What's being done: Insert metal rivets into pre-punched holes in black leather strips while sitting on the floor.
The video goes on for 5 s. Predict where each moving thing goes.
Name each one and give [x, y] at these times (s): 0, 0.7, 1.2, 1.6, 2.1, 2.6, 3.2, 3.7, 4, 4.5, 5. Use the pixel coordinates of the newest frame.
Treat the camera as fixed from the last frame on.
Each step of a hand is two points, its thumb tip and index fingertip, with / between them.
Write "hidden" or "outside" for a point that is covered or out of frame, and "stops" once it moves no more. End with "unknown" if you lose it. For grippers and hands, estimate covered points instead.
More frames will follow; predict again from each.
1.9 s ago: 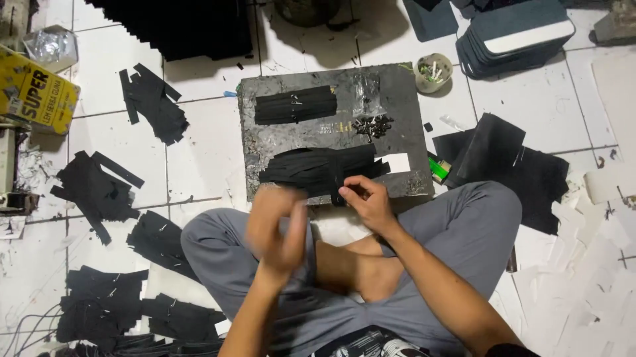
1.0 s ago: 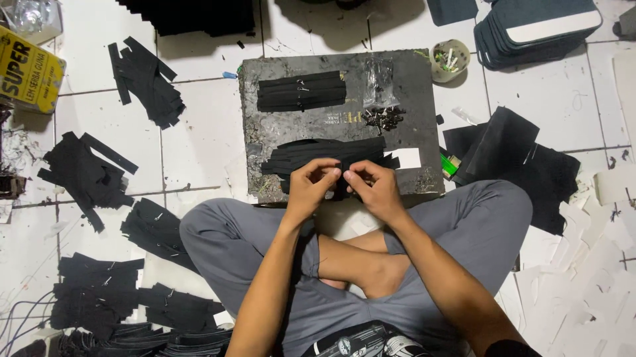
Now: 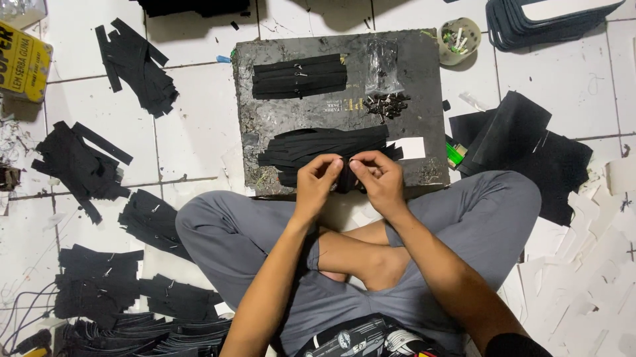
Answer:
small metal zipper slider: hidden [380, 118] [380, 120] [367, 154] [360, 168] [363, 165] [355, 172] [353, 173] stops
left hand: [340, 163]/[342, 162] [342, 169]/[343, 168] [342, 170]/[343, 170] [340, 173]/[342, 173] [345, 173]/[345, 173] [342, 172]/[343, 173] [346, 176]/[344, 175] stops
right hand: [356, 165]/[355, 161] [382, 124]/[385, 125] [380, 127]/[382, 121] [373, 157]/[369, 148] [364, 166]/[363, 164] [370, 158]/[363, 158] [362, 168]/[359, 164] [358, 173]/[357, 168] stops

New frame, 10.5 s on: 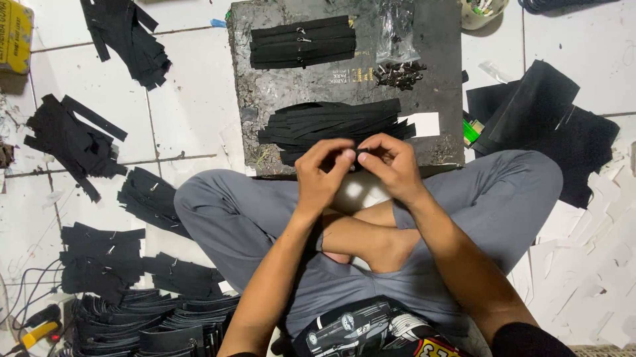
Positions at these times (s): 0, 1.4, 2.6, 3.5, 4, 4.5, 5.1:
black zipper strip: [355, 162] [344, 152] [343, 140] hidden hidden hidden hidden
black zipper strip: hidden hidden hidden hidden hidden [351, 138] [363, 169]
left hand: [352, 151]/[353, 147] [319, 139]/[320, 139] [302, 137]/[305, 139] [281, 100]/[280, 88] [322, 130]/[326, 124] [345, 127]/[345, 125] [360, 156]/[361, 155]
right hand: [361, 158]/[362, 154] [354, 161]/[351, 155] [379, 148]/[377, 129] [364, 102]/[357, 91] [364, 111]/[365, 102] [366, 175]/[367, 161] [369, 164]/[368, 158]

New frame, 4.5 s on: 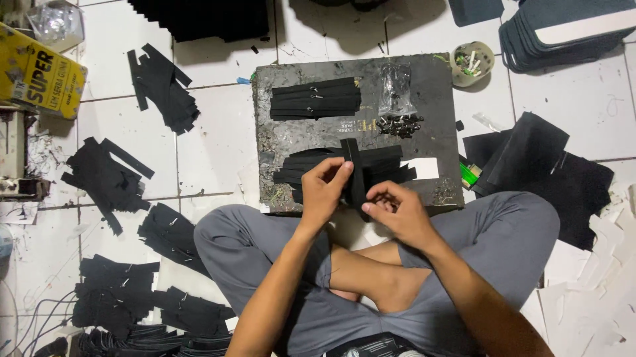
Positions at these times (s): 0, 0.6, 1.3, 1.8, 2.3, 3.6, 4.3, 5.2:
black zipper strip: [354, 177] [365, 204] [366, 201] [359, 199] [358, 198] [361, 200] [362, 200] [361, 205]
small metal zipper slider: hidden hidden hidden [384, 140] [373, 162] [364, 190] stops
left hand: [349, 167]/[349, 165] [362, 193]/[363, 192] [364, 197]/[362, 194] [357, 195]/[357, 193] [356, 193]/[357, 191] [358, 199]/[354, 202] [358, 197]/[357, 201] [357, 192]/[355, 196]
right hand: [368, 210]/[369, 198] [370, 200]/[370, 195] [376, 192]/[375, 185] [386, 145]/[387, 138] [374, 166]/[376, 161] [371, 193]/[367, 189] [371, 193]/[366, 190] [366, 191]/[363, 189]

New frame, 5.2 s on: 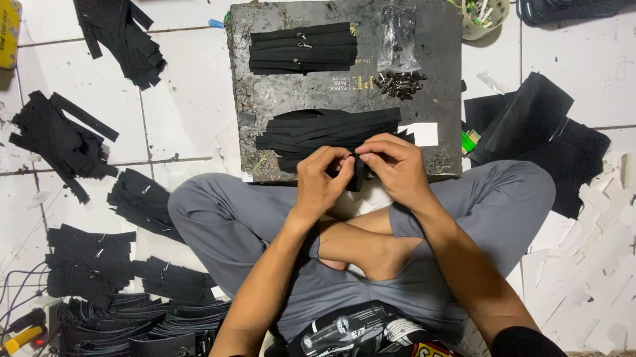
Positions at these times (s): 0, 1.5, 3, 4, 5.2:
black zipper strip: [356, 171] [358, 164] [358, 161] [361, 165] [355, 158]
left hand: [351, 156]/[349, 160] [358, 160]/[362, 159] [357, 158]/[359, 158] [359, 160]/[363, 160] [345, 154]/[340, 147]

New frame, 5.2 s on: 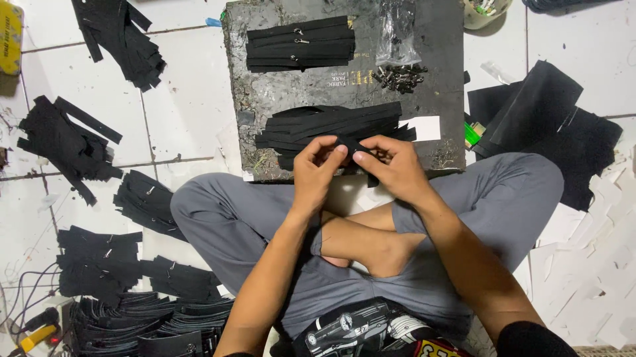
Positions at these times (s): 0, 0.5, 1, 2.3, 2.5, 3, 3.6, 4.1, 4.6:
black zipper strip: [356, 154] [344, 149] [350, 150] [329, 119] [316, 94] hidden hidden hidden hidden
small metal zipper slider: hidden hidden [341, 142] [327, 120] [313, 96] hidden hidden hidden hidden
left hand: [345, 150]/[341, 143] [312, 139]/[315, 137] [343, 148]/[338, 143] [289, 122]/[286, 119] [271, 97]/[267, 96] [242, 75]/[234, 63] [305, 126]/[308, 119] [336, 117]/[332, 138] [290, 123]/[288, 117]
right hand: [358, 158]/[357, 151] [365, 158]/[357, 154] [361, 163]/[357, 155] [386, 122]/[387, 106] [375, 95]/[376, 78] [354, 52]/[351, 36] [313, 94]/[315, 92] [354, 124]/[361, 122] [370, 130]/[374, 116]

